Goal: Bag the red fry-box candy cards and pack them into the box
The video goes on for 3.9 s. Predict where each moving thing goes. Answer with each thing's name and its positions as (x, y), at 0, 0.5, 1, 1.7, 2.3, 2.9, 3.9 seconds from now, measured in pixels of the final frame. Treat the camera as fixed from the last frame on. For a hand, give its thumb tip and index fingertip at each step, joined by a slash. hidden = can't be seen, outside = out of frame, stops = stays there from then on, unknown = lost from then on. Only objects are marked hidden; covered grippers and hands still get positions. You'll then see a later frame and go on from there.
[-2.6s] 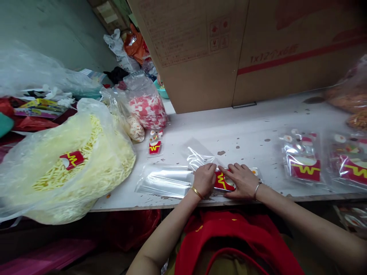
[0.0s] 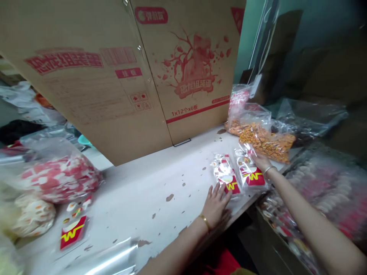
red fry-box candy card: (75, 225) (75, 225) (111, 215) (176, 228) (175, 246) (177, 238) (185, 227)
clear plastic sleeve: hidden hidden hidden outside (111, 261) (129, 231) (174, 235)
left hand: (229, 210)/(230, 189) (170, 199)/(166, 186) (116, 234)/(116, 230) outside (139, 254)/(141, 259) (145, 254)/(145, 237) (172, 243)/(174, 225)

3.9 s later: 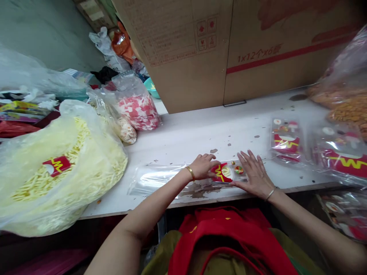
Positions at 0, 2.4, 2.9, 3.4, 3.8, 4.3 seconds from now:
stack of bagged candy cards: (286, 141) hidden outside outside outside hidden

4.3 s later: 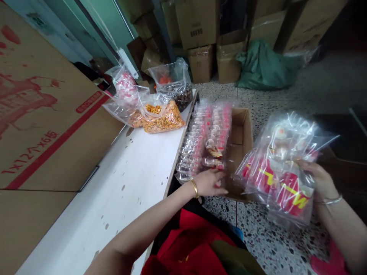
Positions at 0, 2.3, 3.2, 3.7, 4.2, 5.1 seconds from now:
stack of bagged candy cards: (284, 170) (125, 198) (224, 157) (229, 148) (240, 149) (237, 170)
right hand: (296, 161)/(294, 161) (129, 185)/(137, 174) (215, 161)/(241, 147) (239, 152)/(234, 149) (253, 144)/(236, 144) (247, 168)/(236, 167)

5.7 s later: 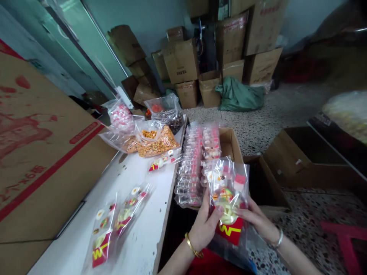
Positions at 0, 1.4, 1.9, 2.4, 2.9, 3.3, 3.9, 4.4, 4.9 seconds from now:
stack of bagged candy cards: (228, 205) outside outside outside outside outside outside outside outside
left hand: (220, 208)/(210, 186) outside outside outside outside outside outside outside/(117, 253) outside/(126, 253)
right hand: (236, 212)/(230, 191) outside outside outside outside outside outside outside outside

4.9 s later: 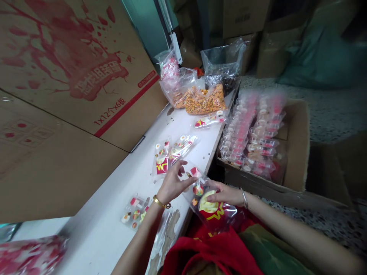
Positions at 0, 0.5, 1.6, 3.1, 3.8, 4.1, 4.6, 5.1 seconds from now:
stack of bagged candy cards: (209, 203) (208, 201) (265, 134) hidden hidden hidden hidden hidden
bagged candy card: hidden hidden (279, 134) (263, 130) hidden hidden hidden hidden
bagged candy card: hidden hidden (325, 129) (318, 114) (335, 91) (341, 91) outside (335, 111)
left hand: (195, 178)/(187, 165) (193, 173)/(191, 168) (262, 134)/(268, 117) (264, 131)/(268, 131) (259, 134)/(264, 131) (262, 127)/(272, 116) (269, 127)/(270, 112) unknown
right hand: (209, 201)/(199, 190) (209, 202)/(200, 189) (266, 140)/(272, 125) (283, 148)/(296, 139) (284, 141)/(278, 138) (283, 142)/(280, 138) (279, 144)/(270, 142) (271, 148)/(268, 141)

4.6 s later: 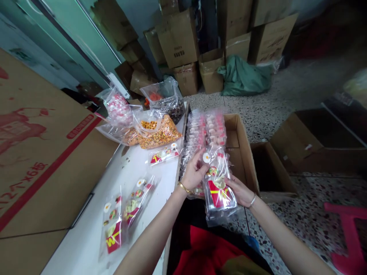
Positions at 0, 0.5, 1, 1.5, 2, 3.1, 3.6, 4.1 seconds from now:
bagged candy card: (218, 185) (214, 202) (212, 213) (215, 207) (215, 205) (226, 174) (205, 164) (203, 172)
right hand: (224, 179)/(218, 175) (218, 185)/(216, 174) (216, 188)/(214, 176) (219, 184)/(215, 176) (219, 188)/(215, 175) (232, 176)/(230, 166) unknown

